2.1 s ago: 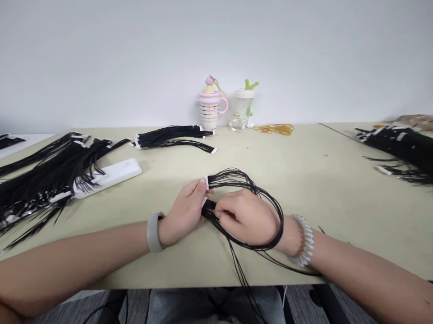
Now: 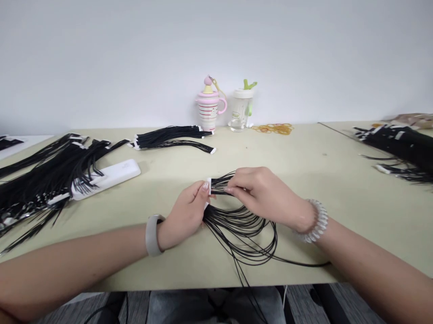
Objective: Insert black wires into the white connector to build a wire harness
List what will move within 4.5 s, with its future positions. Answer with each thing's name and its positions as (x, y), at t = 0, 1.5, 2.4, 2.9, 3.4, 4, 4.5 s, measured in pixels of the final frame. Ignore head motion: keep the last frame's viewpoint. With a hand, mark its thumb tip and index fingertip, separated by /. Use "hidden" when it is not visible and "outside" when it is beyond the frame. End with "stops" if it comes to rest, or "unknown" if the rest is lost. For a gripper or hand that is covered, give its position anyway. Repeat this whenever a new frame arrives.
black wire harness with white connectors: (237, 219) (239, 227) (240, 226) (238, 221) (235, 205) (232, 196) (233, 197)
left hand: (211, 184)/(211, 201) (212, 186)/(211, 204) (214, 187)/(213, 205) (213, 184)/(212, 201) (203, 177)/(207, 192) (198, 176)/(201, 194) (198, 177)/(202, 194)

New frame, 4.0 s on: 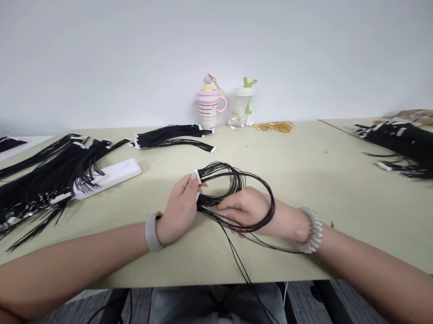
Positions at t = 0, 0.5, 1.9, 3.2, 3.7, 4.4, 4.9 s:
black wire harness with white connectors: (231, 193) (233, 195) (237, 218) (237, 216) (237, 215) (236, 215) (238, 226)
left hand: (197, 174)/(201, 192) (198, 175)/(202, 192) (207, 180)/(209, 198) (207, 178)/(209, 198) (207, 178)/(209, 197) (206, 178)/(209, 197) (212, 183)/(210, 202)
right hand: (224, 213)/(235, 226) (215, 211)/(224, 224) (233, 184)/(236, 190) (235, 184)/(233, 190) (234, 185)/(232, 191) (234, 186)/(231, 191) (229, 192)/(227, 196)

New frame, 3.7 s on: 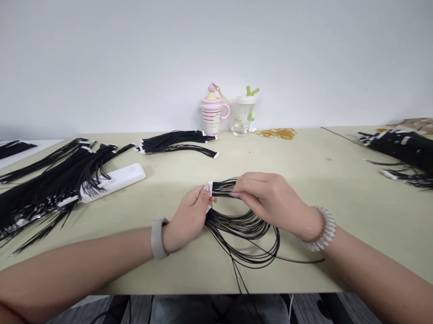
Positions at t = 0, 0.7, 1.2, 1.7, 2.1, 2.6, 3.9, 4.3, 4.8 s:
black wire harness with white connectors: (240, 223) (240, 223) (241, 233) (241, 235) (242, 228) (235, 205) (239, 210) (239, 210) (240, 216)
left hand: (211, 185)/(213, 204) (210, 185)/(213, 204) (216, 190)/(214, 209) (217, 192)/(215, 212) (213, 186)/(213, 206) (203, 181)/(206, 197) (209, 183)/(212, 198) stops
right hand: (237, 193)/(236, 199) (237, 194)/(234, 199) (232, 199)/(231, 204) (232, 199)/(230, 204) (232, 197)/(240, 194) (229, 223)/(242, 231) (216, 219)/(223, 226) (242, 221)/(248, 230) (309, 130)/(301, 119)

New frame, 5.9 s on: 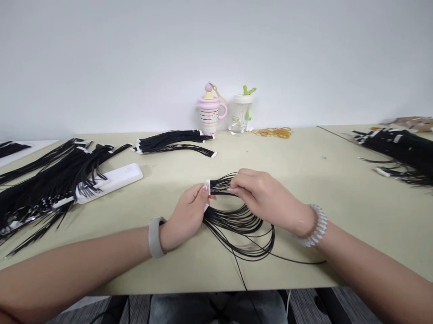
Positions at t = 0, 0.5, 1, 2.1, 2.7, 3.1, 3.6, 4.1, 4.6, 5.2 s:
black wire harness with white connectors: (237, 218) (238, 226) (238, 226) (236, 207) (225, 186) (222, 184) (238, 216) (237, 224) stops
left hand: (210, 185)/(213, 201) (214, 189)/(214, 208) (214, 187)/(214, 204) (201, 181)/(203, 202) (197, 178)/(198, 184) (196, 178)/(196, 183) (202, 182)/(206, 200) (207, 186)/(207, 205) stops
right hand: (235, 188)/(235, 195) (228, 193)/(228, 199) (230, 192)/(233, 196) (259, 217)/(273, 221) (265, 241)/(278, 251) (280, 153)/(277, 150) (247, 175)/(237, 161) (232, 193)/(230, 198) (228, 195)/(228, 198) (230, 196)/(234, 202)

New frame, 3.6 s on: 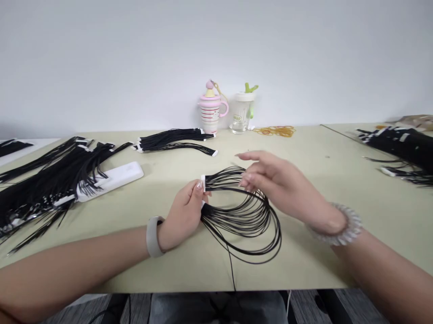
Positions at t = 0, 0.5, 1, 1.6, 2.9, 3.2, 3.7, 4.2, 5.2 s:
black wire harness with white connectors: (239, 216) (238, 224) (239, 226) (237, 227) (239, 232) (239, 231) (239, 229) (238, 232) (240, 237)
left hand: (203, 181)/(206, 199) (207, 185)/(208, 204) (210, 187)/(210, 206) (210, 187)/(209, 206) (213, 189)/(211, 208) (212, 186)/(211, 205) (214, 188)/(212, 206) (215, 190)/(211, 208) (217, 193)/(213, 211)
right hand: (249, 174)/(238, 160) (234, 192)/(232, 198) (230, 195)/(229, 197) (231, 196)/(235, 202) (232, 196)/(228, 201) (232, 195)/(231, 200) (233, 194)/(231, 199) (228, 203)/(234, 207) (228, 206)/(234, 209)

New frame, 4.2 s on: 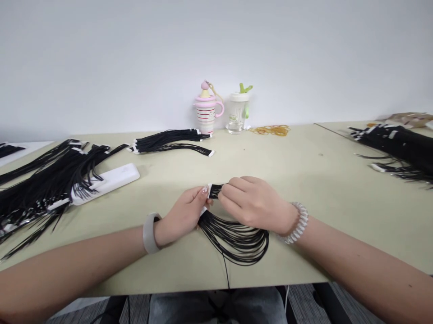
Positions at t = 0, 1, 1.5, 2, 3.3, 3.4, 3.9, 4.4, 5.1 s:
black wire harness with white connectors: (233, 229) (235, 233) (235, 236) (234, 236) (236, 233) (235, 233) (233, 218) (222, 189) (231, 210)
left hand: (210, 188)/(207, 206) (212, 191)/(209, 209) (213, 191)/(210, 209) (215, 191)/(211, 211) (214, 190)/(213, 209) (213, 190)/(212, 208) (202, 182)/(204, 199) (193, 174)/(197, 185) (200, 181)/(203, 198)
right hand: (222, 201)/(229, 204) (222, 203)/(229, 207) (222, 201)/(226, 203) (220, 202)/(228, 205) (229, 194)/(232, 200) (230, 194)/(234, 200) (233, 196)/(244, 189) (231, 235)/(250, 244) (236, 177)/(230, 172)

